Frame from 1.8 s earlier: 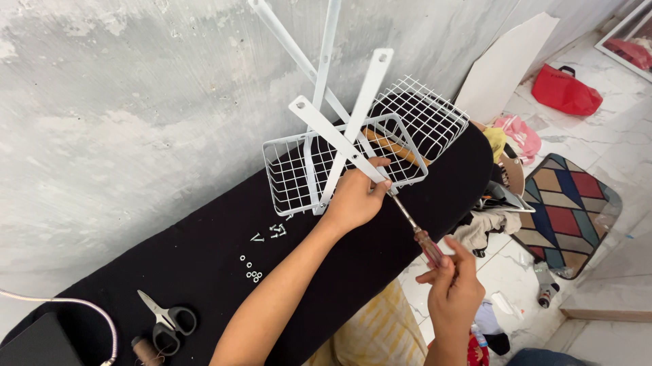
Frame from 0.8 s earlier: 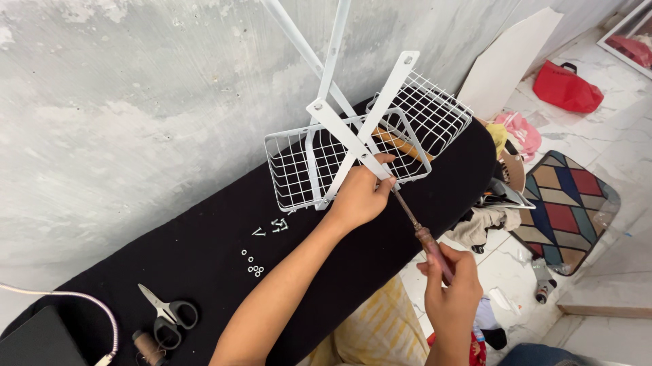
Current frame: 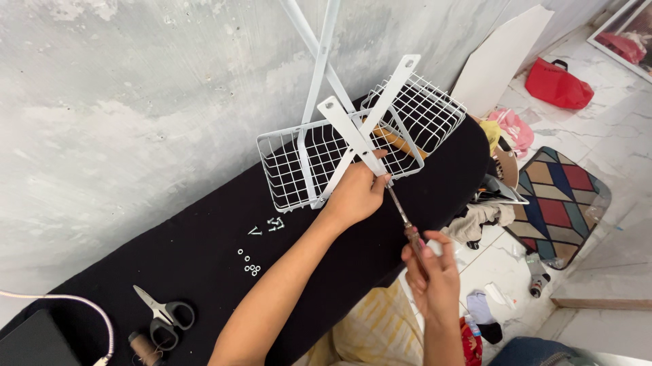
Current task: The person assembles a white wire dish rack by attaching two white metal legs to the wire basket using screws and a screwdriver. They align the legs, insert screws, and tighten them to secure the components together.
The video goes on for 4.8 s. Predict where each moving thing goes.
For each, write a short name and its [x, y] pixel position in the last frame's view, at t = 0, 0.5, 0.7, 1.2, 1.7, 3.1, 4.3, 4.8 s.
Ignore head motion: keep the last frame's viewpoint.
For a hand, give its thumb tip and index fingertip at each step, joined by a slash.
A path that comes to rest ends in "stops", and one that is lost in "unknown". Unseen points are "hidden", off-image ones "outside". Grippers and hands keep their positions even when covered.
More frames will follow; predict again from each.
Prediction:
screwdriver with reddish handle: [411, 230] [415, 222] [409, 227] [411, 226] [408, 224] [407, 228] [388, 218] [388, 218]
left hand: [389, 175]/[387, 153] [386, 174]/[385, 151] [387, 173]/[385, 149] [387, 174]/[385, 147] [387, 173]/[387, 148] [388, 174]/[390, 151] [349, 144]/[351, 150] [348, 135]/[356, 148]
right hand: [423, 248]/[424, 235] [425, 235]/[425, 225] [430, 237]/[420, 226] [429, 242]/[422, 233] [417, 237]/[418, 230] [428, 238]/[421, 229] [377, 152]/[368, 155] [391, 159]/[379, 181]

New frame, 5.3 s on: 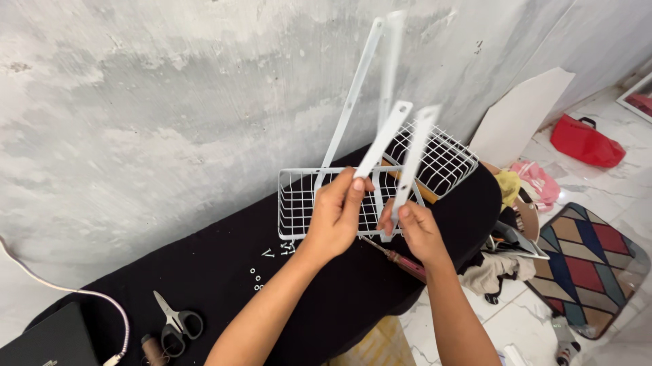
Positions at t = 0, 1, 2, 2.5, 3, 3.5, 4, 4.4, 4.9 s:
white wire basket with metal legs: [354, 199] [354, 203] [355, 205] [355, 206] [354, 210] [342, 208] [343, 228] [340, 229] [361, 224]
left hand: [360, 178]/[366, 191] [392, 171]/[391, 156] [396, 176]/[397, 175] [396, 177]/[398, 177] [396, 176]/[396, 177] [346, 159]/[352, 132] [234, 133]/[230, 109] [263, 149]/[311, 121] [285, 178]/[273, 167]
right hand: [406, 208]/[385, 222] [402, 212]/[384, 228] [402, 213]/[385, 229] [402, 213]/[378, 218] [420, 179]/[417, 155] [421, 134]/[416, 133] [515, 78]/[499, 97] [527, 67]/[511, 92] [471, 42]/[461, 77]

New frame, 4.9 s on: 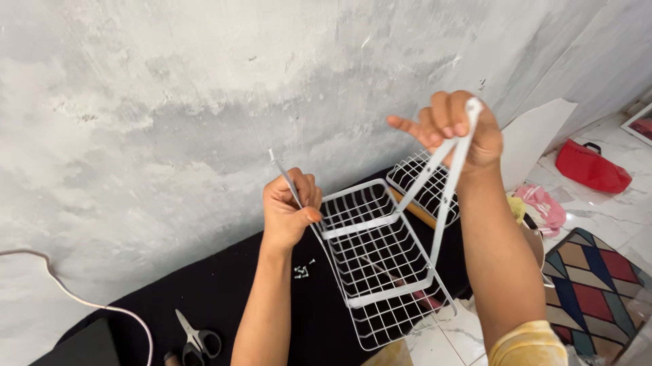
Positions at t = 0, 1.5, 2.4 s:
white wire basket with metal legs: [379, 259] [379, 217] [377, 219]
left hand: [314, 216]/[301, 204] [367, 188]/[368, 201] [380, 208]/[378, 206]
right hand: [475, 113]/[467, 139] [402, 220]/[386, 226] [401, 222]/[386, 229]

